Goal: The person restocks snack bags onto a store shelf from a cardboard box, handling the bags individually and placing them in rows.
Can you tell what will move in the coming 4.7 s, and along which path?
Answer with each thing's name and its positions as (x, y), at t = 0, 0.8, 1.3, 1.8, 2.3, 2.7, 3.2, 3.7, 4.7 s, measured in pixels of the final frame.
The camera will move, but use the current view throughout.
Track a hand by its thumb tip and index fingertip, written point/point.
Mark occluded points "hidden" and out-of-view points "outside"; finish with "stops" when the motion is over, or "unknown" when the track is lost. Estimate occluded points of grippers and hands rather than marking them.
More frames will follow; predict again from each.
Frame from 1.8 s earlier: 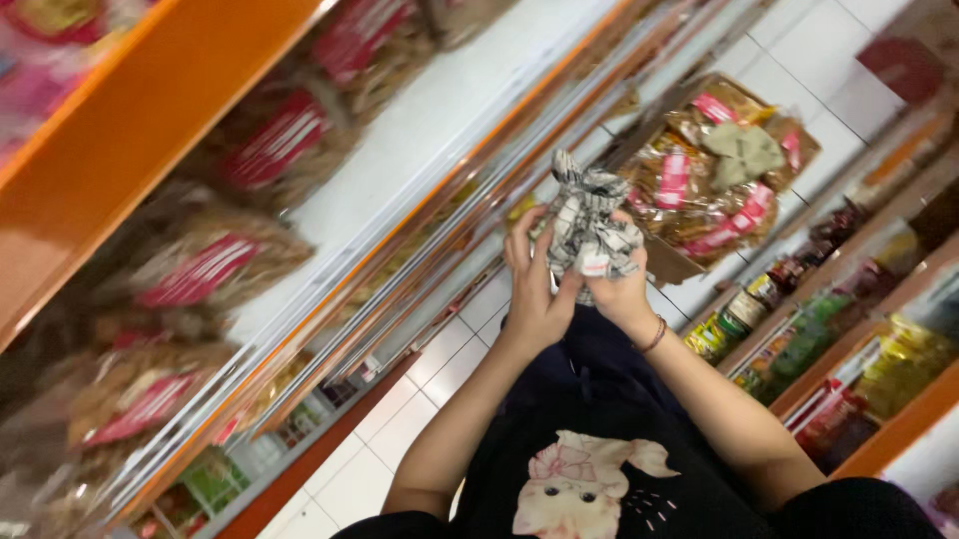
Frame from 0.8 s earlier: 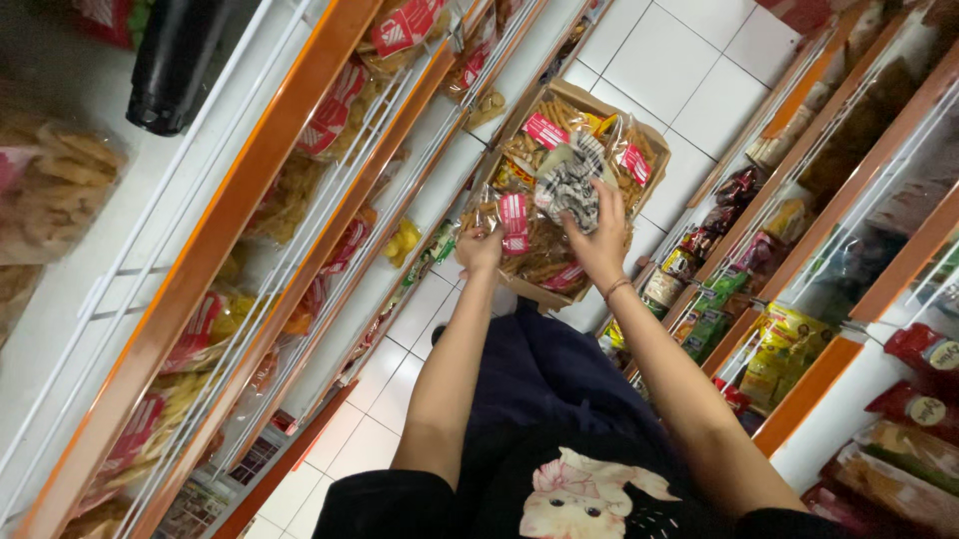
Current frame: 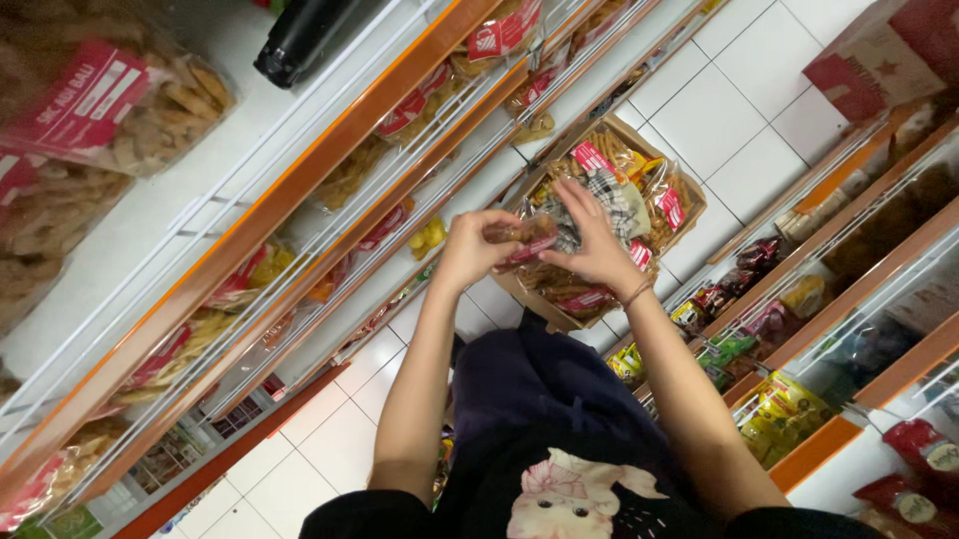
red-label bag of chunky snacks: (524, 237) (393, 308) (64, 492) outside outside outside outside stops
red-label bag of stick snacks: hidden hidden hidden hidden hidden hidden hidden (482, 262) (486, 230)
left hand: (518, 247)/(518, 222) (391, 381)/(353, 311) outside outside outside outside (199, 427)/(145, 446) (458, 259)/(449, 239) (446, 213)/(445, 209)
right hand: (543, 257)/(557, 187) (450, 338)/(438, 248) (162, 460)/(128, 434) outside outside outside (243, 378)/(207, 371) (527, 251)/(522, 228) (495, 265)/(495, 213)

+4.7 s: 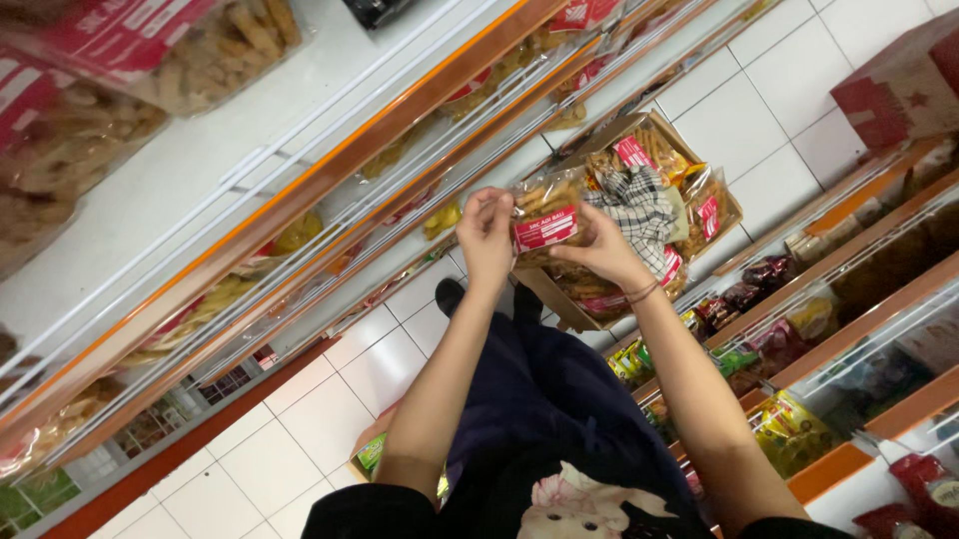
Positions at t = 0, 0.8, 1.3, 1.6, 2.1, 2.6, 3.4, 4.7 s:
red-label bag of stick snacks: (545, 217) (283, 308) outside outside outside outside outside hidden
left hand: (508, 197)/(505, 194) (266, 434)/(172, 372) outside outside outside outside (359, 374)/(320, 341) (514, 240)/(498, 231)
right hand: (553, 252)/(554, 201) (386, 341)/(367, 253) outside outside (1, 337)/outside outside (409, 305)/(393, 284) (559, 266)/(568, 234)

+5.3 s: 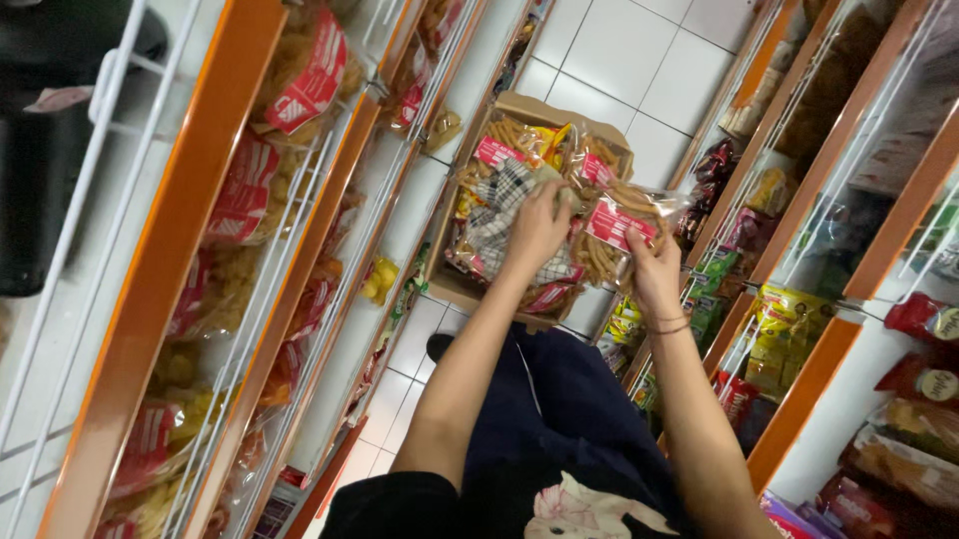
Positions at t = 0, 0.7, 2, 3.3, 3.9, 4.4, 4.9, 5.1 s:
black-and-white checkered cloth: (498, 213) (498, 213) (498, 213) (498, 213) (498, 213) (498, 213) (498, 213) (497, 263)
olive green cloth: (551, 192) (591, 204) (574, 298) (607, 374) (590, 297) (544, 208) (554, 212) (554, 212)
red-label bag of stick snacks: (622, 232) (627, 238) (607, 210) (603, 209) (596, 189) (681, 213) (641, 242) (623, 241)
left hand: (570, 199)/(559, 186) (582, 248)/(590, 210) (591, 320)/(615, 279) (612, 347)/(600, 269) (621, 307)/(635, 261) (579, 237)/(584, 208) (529, 264)/(464, 211) (511, 261)/(468, 212)
right hand: (630, 227)/(635, 210) (665, 231)/(658, 214) (709, 221)/(657, 160) (605, 259)/(575, 221) (676, 199)/(610, 160) (755, 195)/(715, 168) (726, 216)/(680, 190) (691, 214)/(659, 189)

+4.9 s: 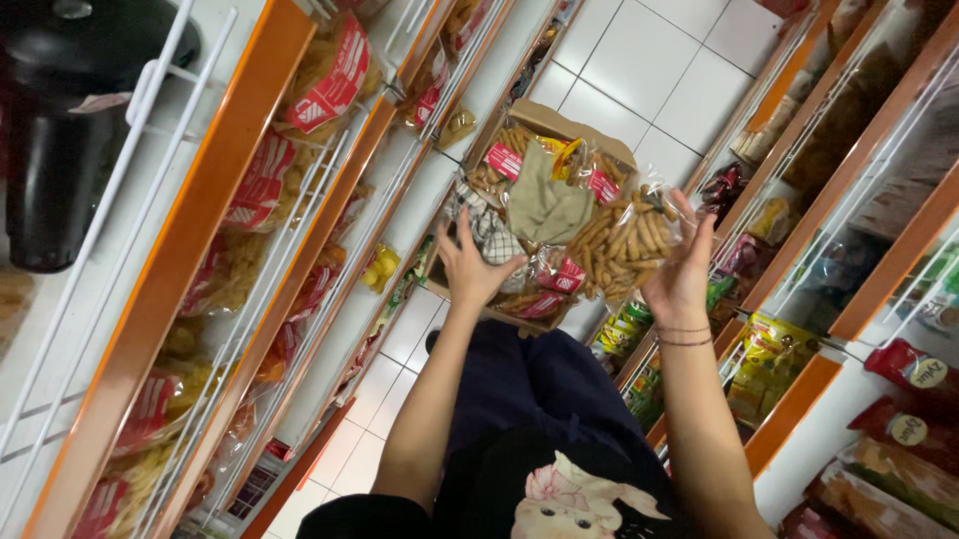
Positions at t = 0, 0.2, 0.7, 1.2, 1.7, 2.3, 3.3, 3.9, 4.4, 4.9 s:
black-and-white checkered cloth: (485, 232) (492, 246) (545, 222) (520, 242) (485, 261) (525, 249) (506, 155) (499, 218) (541, 169) (541, 169)
red-label bag of stick snacks: (632, 240) (615, 238) (593, 218) (610, 229) (569, 212) (630, 168) (591, 246) (608, 239) (553, 252) (379, 354)
left hand: (525, 259)/(464, 205) (507, 255)/(467, 207) (593, 266)/(578, 205) (564, 307)/(555, 259) (541, 288)/(492, 219) (573, 305)/(606, 286) (500, 164)/(492, 145) (538, 195)/(545, 179) (506, 221)/(505, 207) (235, 388)/(217, 390)
right hand: (714, 216)/(671, 192) (681, 214)/(651, 190) (611, 221)/(574, 201) (674, 192)/(605, 148) (609, 200)/(613, 143) (648, 190)/(613, 166) (656, 228)/(613, 202) (631, 227)/(629, 192) (542, 293)/(551, 218) (418, 381)/(386, 298)

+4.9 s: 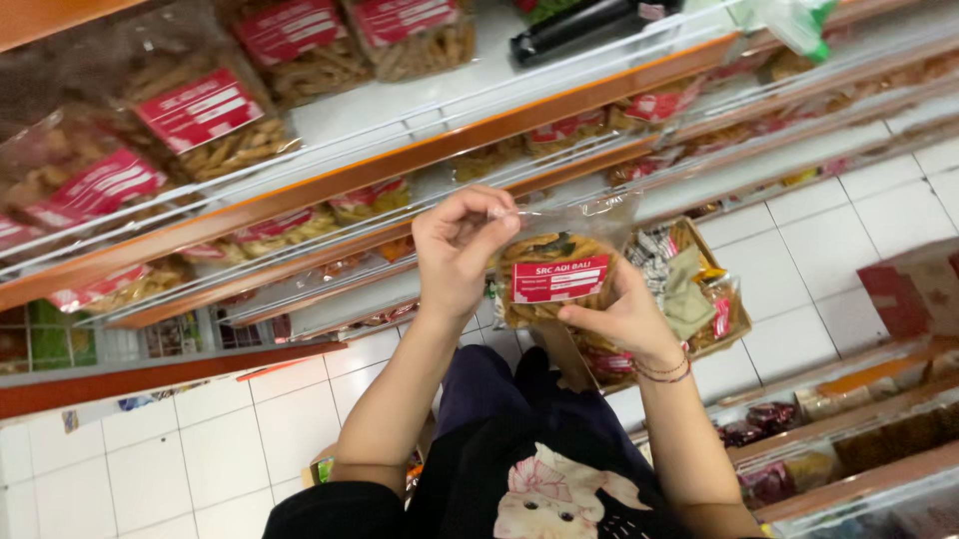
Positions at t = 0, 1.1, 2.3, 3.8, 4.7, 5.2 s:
olive green cloth: (685, 295) (685, 295) (685, 295) (685, 295) (648, 316) (679, 284)
red-label bag of stick snacks: (560, 269) (230, 155) (245, 158) hidden hidden hidden
red-label bag of curly snacks: hidden hidden hidden (637, 342) (707, 377) (698, 370)
left hand: (516, 220)/(509, 214) (161, 213)/(101, 181) (297, 235)/(261, 225) (634, 331)/(627, 332) (623, 370)/(625, 321) (638, 315)/(639, 302)
right hand: (561, 311)/(569, 248) (260, 166)/(261, 144) (318, 177)/(324, 159) (676, 371)/(680, 363) (715, 373)/(717, 363) (723, 368)/(712, 361)

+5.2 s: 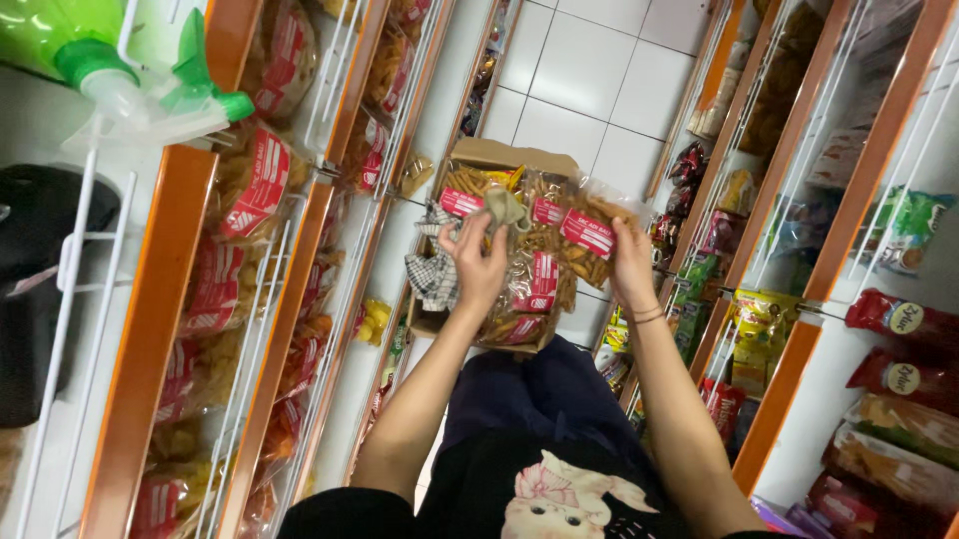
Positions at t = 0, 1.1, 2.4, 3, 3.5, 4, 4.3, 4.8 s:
black-and-white checkered cloth: (433, 269) (433, 269) (433, 269) (433, 269) (433, 269) (433, 269) (420, 291) (421, 287)
olive green cloth: (503, 210) outside outside (295, 504) (471, 370) (483, 233) (482, 242) (482, 242)
red-label bag of curly snacks: (596, 232) (497, 290) (505, 287) (491, 327) (552, 263) (600, 259) (600, 252) (542, 254)
left hand: (503, 228)/(496, 214) (469, 339)/(430, 292) (477, 410)/(498, 394) (453, 323)/(437, 256) (520, 349)/(526, 330) (530, 247)/(521, 207) (499, 291)/(466, 230) (441, 284)/(414, 255)
right hand: (617, 216)/(606, 211) (501, 286)/(452, 253) (555, 271)/(517, 234) (517, 313)/(477, 271) (648, 245)/(603, 186) (657, 237)/(619, 219) (651, 231)/(608, 216) (576, 231)/(557, 203)

